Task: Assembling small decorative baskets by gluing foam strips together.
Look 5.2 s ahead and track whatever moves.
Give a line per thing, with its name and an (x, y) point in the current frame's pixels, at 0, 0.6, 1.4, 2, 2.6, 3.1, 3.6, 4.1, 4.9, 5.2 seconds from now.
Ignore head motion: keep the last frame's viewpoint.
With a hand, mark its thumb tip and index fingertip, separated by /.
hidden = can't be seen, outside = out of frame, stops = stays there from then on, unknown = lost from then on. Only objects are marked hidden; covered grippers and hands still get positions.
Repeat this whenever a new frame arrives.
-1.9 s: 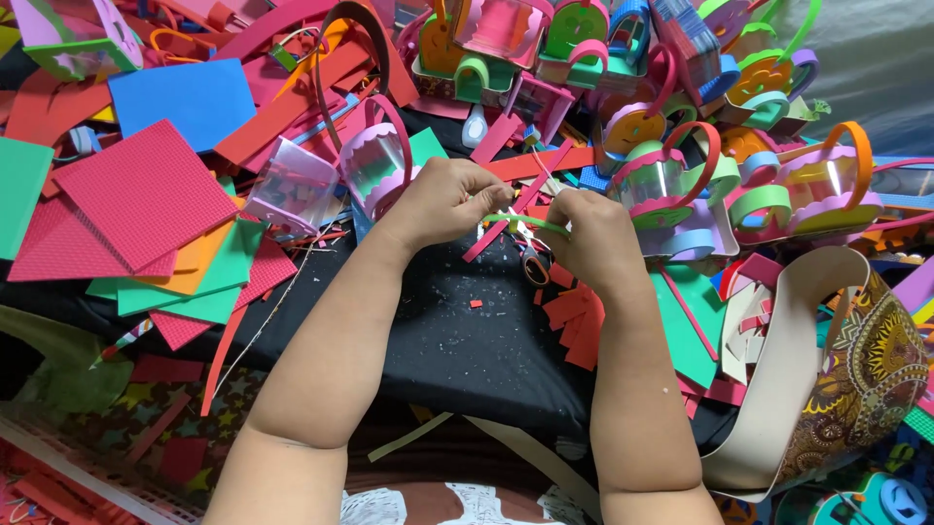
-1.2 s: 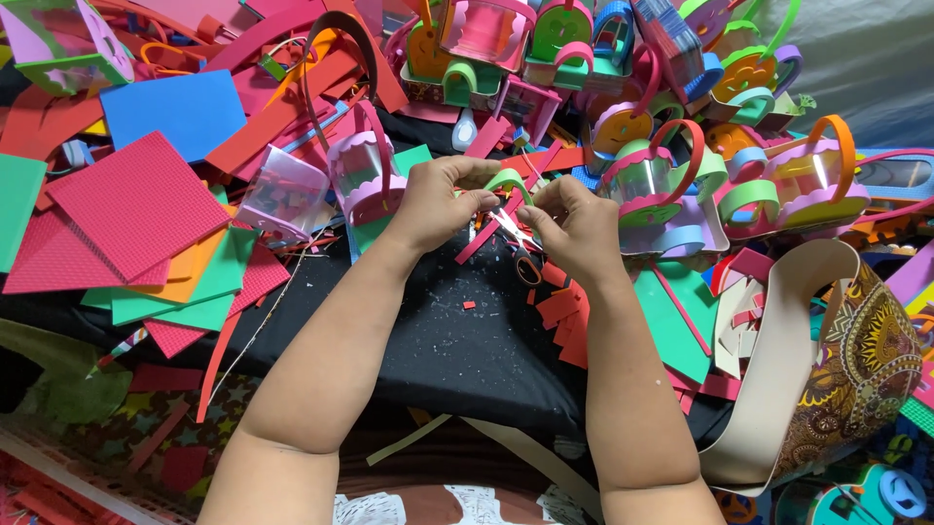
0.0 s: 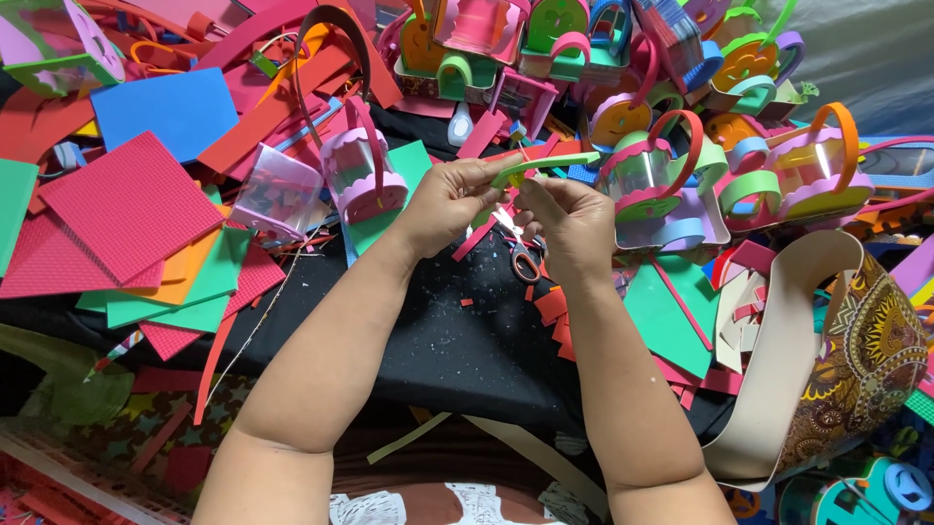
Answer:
green foam strip with yellow bead: (534, 165) (540, 181) (528, 163) (534, 166) (538, 169) (538, 175) (533, 180) (510, 176) (513, 168) (530, 177)
left hand: (506, 191)/(520, 153) (502, 202)/(519, 171) (508, 195)/(522, 149) (505, 200)/(522, 158) (504, 203)/(525, 169) (500, 199)/(520, 166) (485, 186)/(508, 166) (502, 205)/(504, 162) (491, 179)/(500, 160) (490, 184)/(503, 170)
right hand: (524, 183)/(523, 182) (522, 183)/(522, 190) (501, 191)/(527, 180) (513, 184)/(526, 177) (517, 186)/(526, 181) (513, 187)/(526, 178) (595, 192)/(583, 155) (526, 214)/(530, 177) (560, 170)/(542, 165) (610, 162)/(574, 137)

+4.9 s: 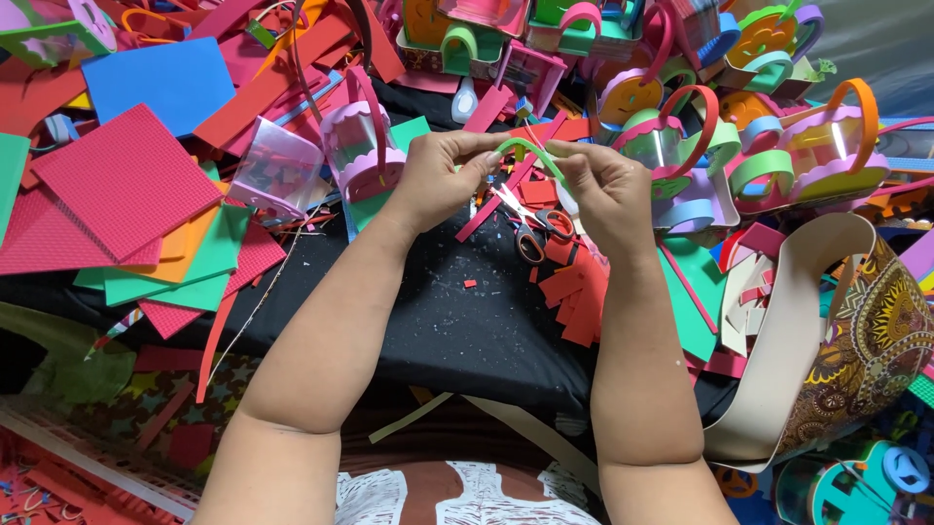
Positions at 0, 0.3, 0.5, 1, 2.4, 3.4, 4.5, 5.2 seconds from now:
green foam strip with yellow bead: (520, 144) (537, 155) (538, 160) (516, 188) (519, 163) stops
left hand: (497, 156)/(506, 137) (496, 162)/(509, 148) (498, 164)/(511, 151) (493, 184)/(502, 172) (499, 168)/(502, 139) (507, 165)/(513, 149) stops
right hand: (569, 147)/(550, 142) (622, 138)/(584, 112) (573, 155)/(582, 123) (526, 185)/(517, 175) (537, 171)/(538, 141) (515, 172)/(529, 146) (518, 171)/(527, 151) (521, 175)/(537, 139)

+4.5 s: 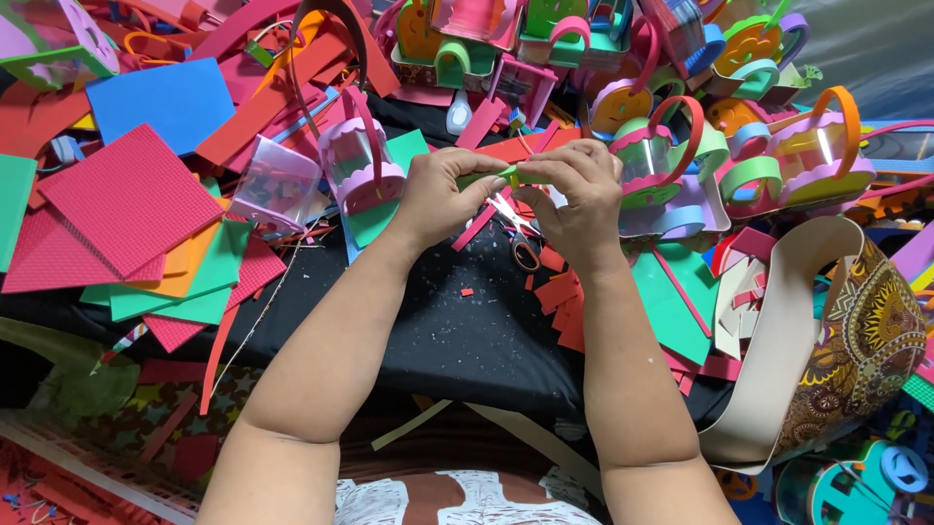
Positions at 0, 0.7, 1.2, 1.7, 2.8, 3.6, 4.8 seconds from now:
green foam strip with yellow bead: (511, 174) (512, 177) (515, 181) (512, 183) (513, 189) (460, 282) (459, 282)
left hand: (500, 180)/(508, 164) (495, 181)/(505, 162) (495, 185)/(502, 166) (494, 185)/(501, 169) (486, 182)/(496, 171) (502, 173)/(506, 178) (445, 91)/(456, 82)
right hand: (512, 184)/(520, 164) (515, 188)/(529, 153) (510, 185)/(511, 181) (501, 183)/(506, 182) (507, 210)/(519, 154) (493, 298)/(479, 243) (503, 206)/(505, 197)

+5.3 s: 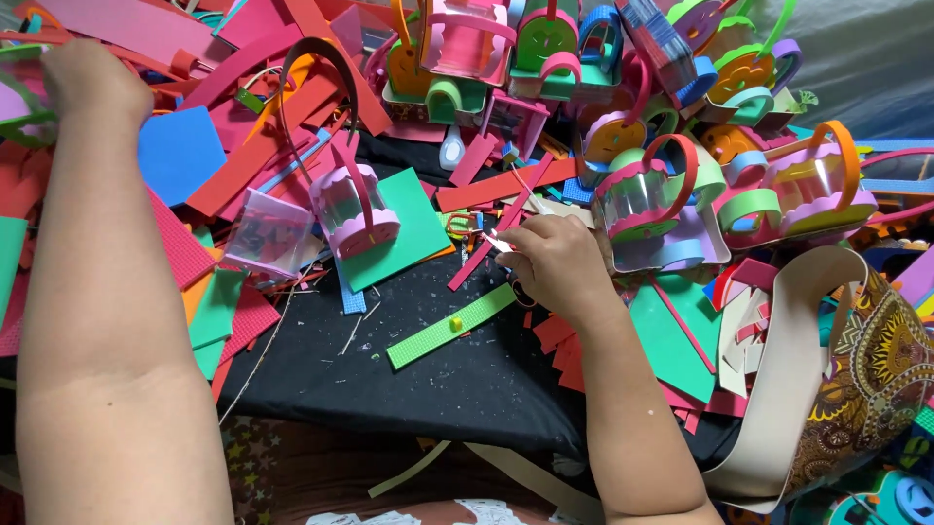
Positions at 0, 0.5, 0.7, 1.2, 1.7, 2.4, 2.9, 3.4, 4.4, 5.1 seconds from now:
long pink foam strip: hidden (191, 93) (200, 33) (450, 111) (517, 229) (527, 178) (529, 179) (542, 170) (557, 185) (544, 166)
thin orange foam strip: (144, 71) (150, 50) (196, 46) (422, 27) (535, 217) (534, 201) (529, 198) (549, 192) (526, 207) (523, 196)
green and lilac foam basket: (20, 90) (37, 129) stops
left hand: (131, 86)/(107, 77) (132, 39)/(121, 44) outside (429, 74)/(427, 71) (554, 183)/(564, 145) (509, 219)/(513, 223) (503, 210)/(514, 210) (523, 225)/(520, 207) (507, 217)/(520, 212) (501, 216)/(512, 211)
right hand: (501, 252)/(501, 240) (491, 264)/(490, 246) (486, 264)/(489, 246) (579, 238)/(578, 162) (535, 243)/(542, 199) (549, 223)/(557, 184) (531, 227)/(526, 219) (537, 211)/(548, 208) (531, 209)/(554, 219) (537, 208)/(540, 208)

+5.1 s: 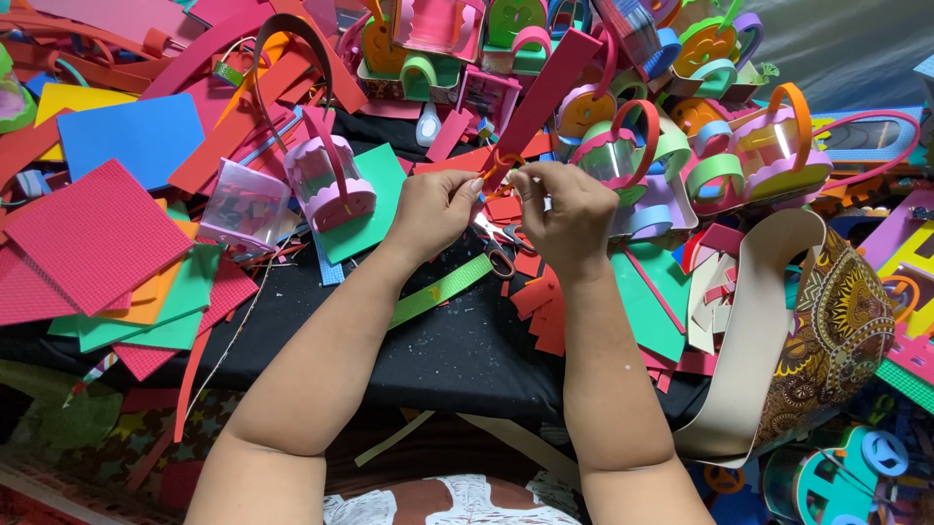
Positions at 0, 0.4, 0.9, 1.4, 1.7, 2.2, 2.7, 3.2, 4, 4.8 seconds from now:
long pink foam strip: (518, 131) (536, 149) (533, 151) (530, 149) (527, 148) (526, 149) (529, 142) (521, 148) stops
right hand: (512, 171)/(515, 171) (506, 175)/(500, 188) (489, 178)/(497, 193) (492, 176)/(495, 188) (492, 176)/(491, 184) (495, 176)/(491, 184) (495, 177)/(497, 181) (487, 180)/(490, 182) (489, 178)/(489, 184) (504, 172)/(503, 178)

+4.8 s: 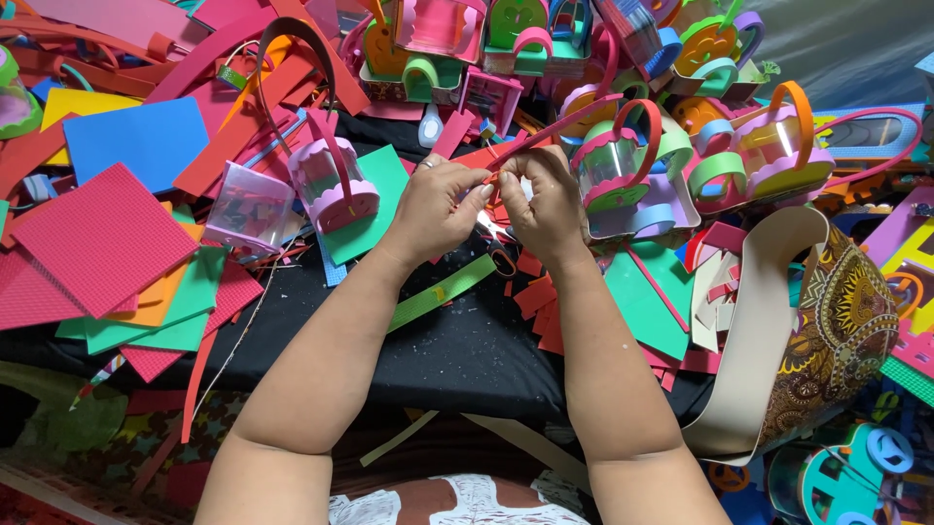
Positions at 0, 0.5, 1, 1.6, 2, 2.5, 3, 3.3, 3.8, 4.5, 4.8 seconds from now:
long pink foam strip: (517, 149) (508, 194) (512, 153) (472, 184) (476, 212) (474, 208) (479, 151) (476, 148) (412, 133) stops
thin orange foam strip: (495, 178) (498, 201) (497, 179) (491, 188) (485, 190) (480, 196) (499, 164) (499, 155) (498, 138) (501, 139) (501, 160)
left hand: (488, 191)/(496, 185) (478, 184)/(499, 166) (453, 167)/(474, 152) (485, 202)/(472, 148) (477, 200)/(481, 197) (473, 195)/(478, 188) (468, 195)/(459, 151) (450, 173)/(457, 156) (505, 200)/(500, 160) (496, 187)/(493, 160) (497, 185)/(491, 170)
right hand: (507, 171)/(505, 177) (518, 163)/(515, 165) (529, 175)/(531, 158) (499, 182)/(510, 168) (490, 189)/(497, 176) (492, 207)/(490, 197) (527, 159)/(530, 156) (537, 163)/(542, 162) (521, 160)/(530, 161) (512, 162)/(520, 163) (501, 172)/(507, 149)

